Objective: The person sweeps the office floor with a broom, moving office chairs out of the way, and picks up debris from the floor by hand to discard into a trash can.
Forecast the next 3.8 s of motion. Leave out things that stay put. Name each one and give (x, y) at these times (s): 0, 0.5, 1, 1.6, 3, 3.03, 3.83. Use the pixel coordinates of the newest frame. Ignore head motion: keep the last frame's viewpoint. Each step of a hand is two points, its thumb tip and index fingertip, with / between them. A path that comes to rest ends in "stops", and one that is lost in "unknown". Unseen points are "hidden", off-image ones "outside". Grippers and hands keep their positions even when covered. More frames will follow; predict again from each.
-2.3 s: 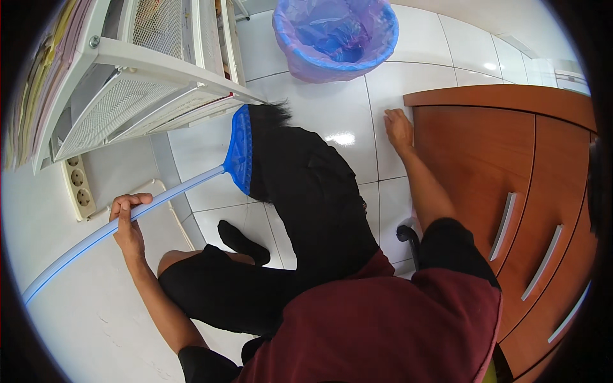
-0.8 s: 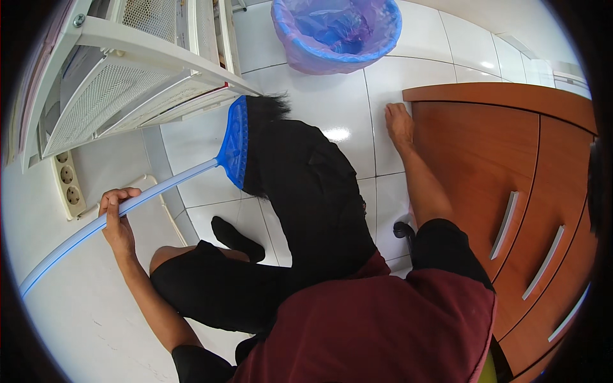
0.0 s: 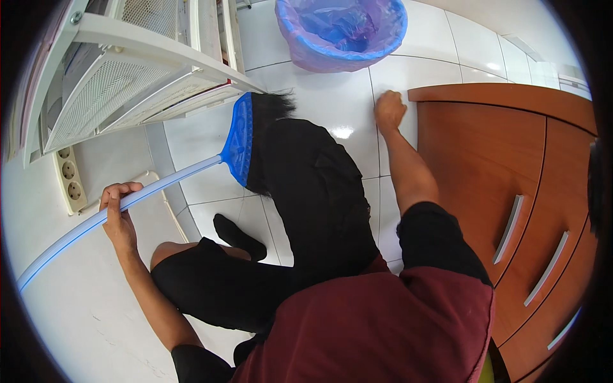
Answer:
blue broom with black bristles: (187, 172) (185, 171) (158, 216) (128, 252) (125, 244) stops
left hand: (112, 190)/(124, 188) (113, 187)/(125, 186) (121, 233)/(131, 232) (97, 267)/(114, 258) (107, 267)/(124, 263) (108, 267)/(124, 263) (110, 271)/(126, 263)
right hand: (382, 95)/(385, 98) (420, 51)/(421, 53) (340, 27)/(323, 5) (252, 86)/(256, 86) (262, 80)/(266, 80) (264, 82)/(268, 82) (251, 65)/(252, 56)

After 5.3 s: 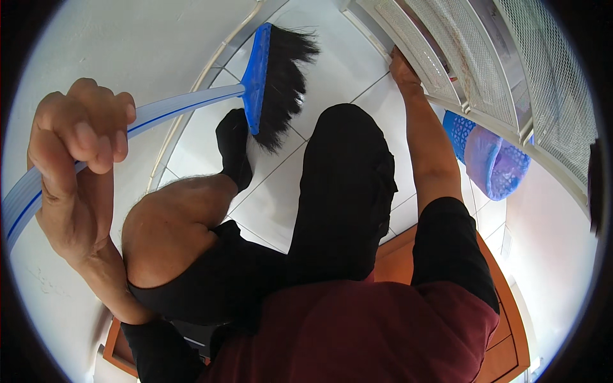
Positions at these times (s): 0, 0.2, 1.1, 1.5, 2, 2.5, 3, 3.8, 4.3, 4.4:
blue broom with black bristles: (184, 102) (183, 105) (203, 113) (210, 125) (200, 151) (191, 156) (174, 161) (46, 129) (30, 160) (28, 171)
left hand: (34, 164)/(94, 150) (38, 166)/(95, 153) (53, 159)/(107, 140) (64, 117)/(110, 125) (67, 123)/(121, 130) (78, 114)/(129, 123) (78, 113)/(135, 112) (199, 93)/(224, 21) (71, 164)/(165, 26) (34, 157)/(150, 9)
right hand: (396, 50)/(403, 42) (403, 52)/(407, 40) (428, 136)/(430, 138) (521, 182)/(521, 182) (480, 149)/(481, 135) (501, 150)/(498, 141) (504, 148)/(503, 145) (166, 53)/outside unknown

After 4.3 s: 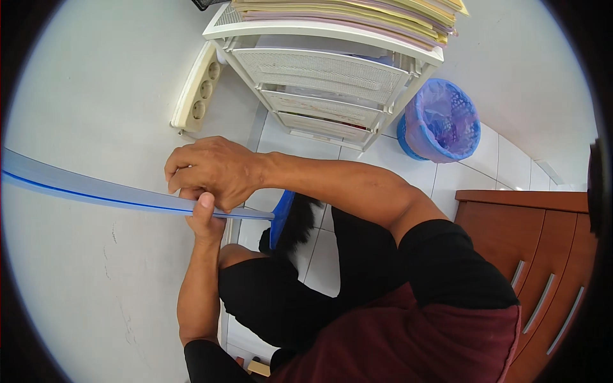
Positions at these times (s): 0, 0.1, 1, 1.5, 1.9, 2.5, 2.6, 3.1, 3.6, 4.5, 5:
blue broom with black bristles: (177, 206) (176, 208) (209, 159) (263, 177) (258, 164) outside outside outside outside (434, 351) (437, 354)
blue trash can with plastic liner: (440, 122) (440, 122) (442, 122) (494, 131) stops
left hand: (199, 198)/(210, 177) (188, 197)/(205, 173) (242, 152)/(258, 160) (265, 156)/(269, 166) (237, 93)/(244, 117) outside outside unknown
right hand: (199, 196)/(182, 191) (197, 196)/(181, 193) (444, 148)/(437, 149) (456, 170)/(444, 179) (437, 320)/(459, 298) unknown

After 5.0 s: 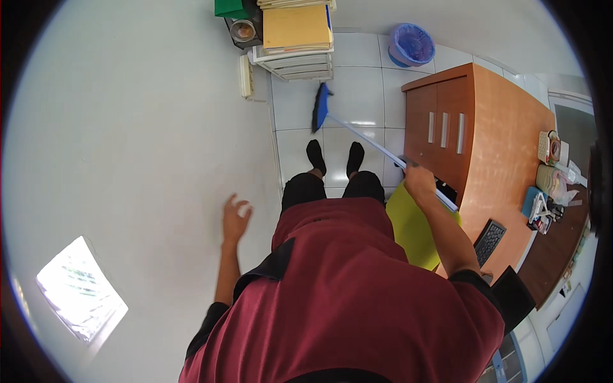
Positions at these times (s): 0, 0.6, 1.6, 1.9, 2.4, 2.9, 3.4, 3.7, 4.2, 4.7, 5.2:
blue broom with black bristles: (374, 144) (411, 119) (383, 159) (372, 202) (381, 167) (360, 144) (420, 110) (428, 105) (433, 77) (455, 54) (405, 47)
blue trash can with plastic liner: (411, 46) (411, 46) (411, 46) (411, 46) (411, 46) (411, 46) (411, 46) (411, 46) (411, 46) (443, 53) (478, 71)
left hand: (248, 208)/(245, 203) (257, 182)/(256, 182) (263, 167)/(263, 169) (267, 170)/(268, 172) (263, 172)/(264, 174) (268, 167)/(270, 169) (285, 103)/(291, 109) (290, 75)/(297, 85) (285, 64)/(299, 68) (286, 65)/(299, 69) (290, 77)/(303, 82)
right hand: (405, 171)/(407, 169) (440, 164)/(444, 158) (378, 220)/(381, 218) (370, 249)/(370, 250) (394, 223)/(397, 221) (400, 166)/(401, 166) (462, 156)/(463, 159) (464, 125)/(465, 129) (478, 91)/(481, 91) (488, 70)/(491, 73) (457, 58)/(456, 55)

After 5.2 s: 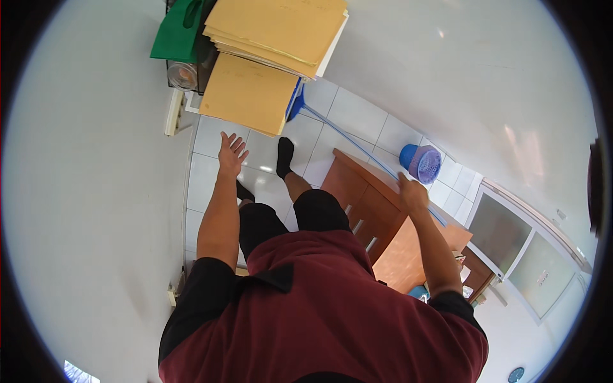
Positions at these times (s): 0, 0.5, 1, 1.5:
blue broom with black bristles: (358, 146) (421, 174) (371, 159) (366, 162)
left hand: (221, 133)/(234, 135) (222, 133)/(236, 134) (230, 113)/(242, 113) (236, 110)/(247, 105)
right hand: (404, 186)/(405, 179) (446, 208)/(447, 210) (415, 193)/(418, 194) (408, 200)/(415, 191)

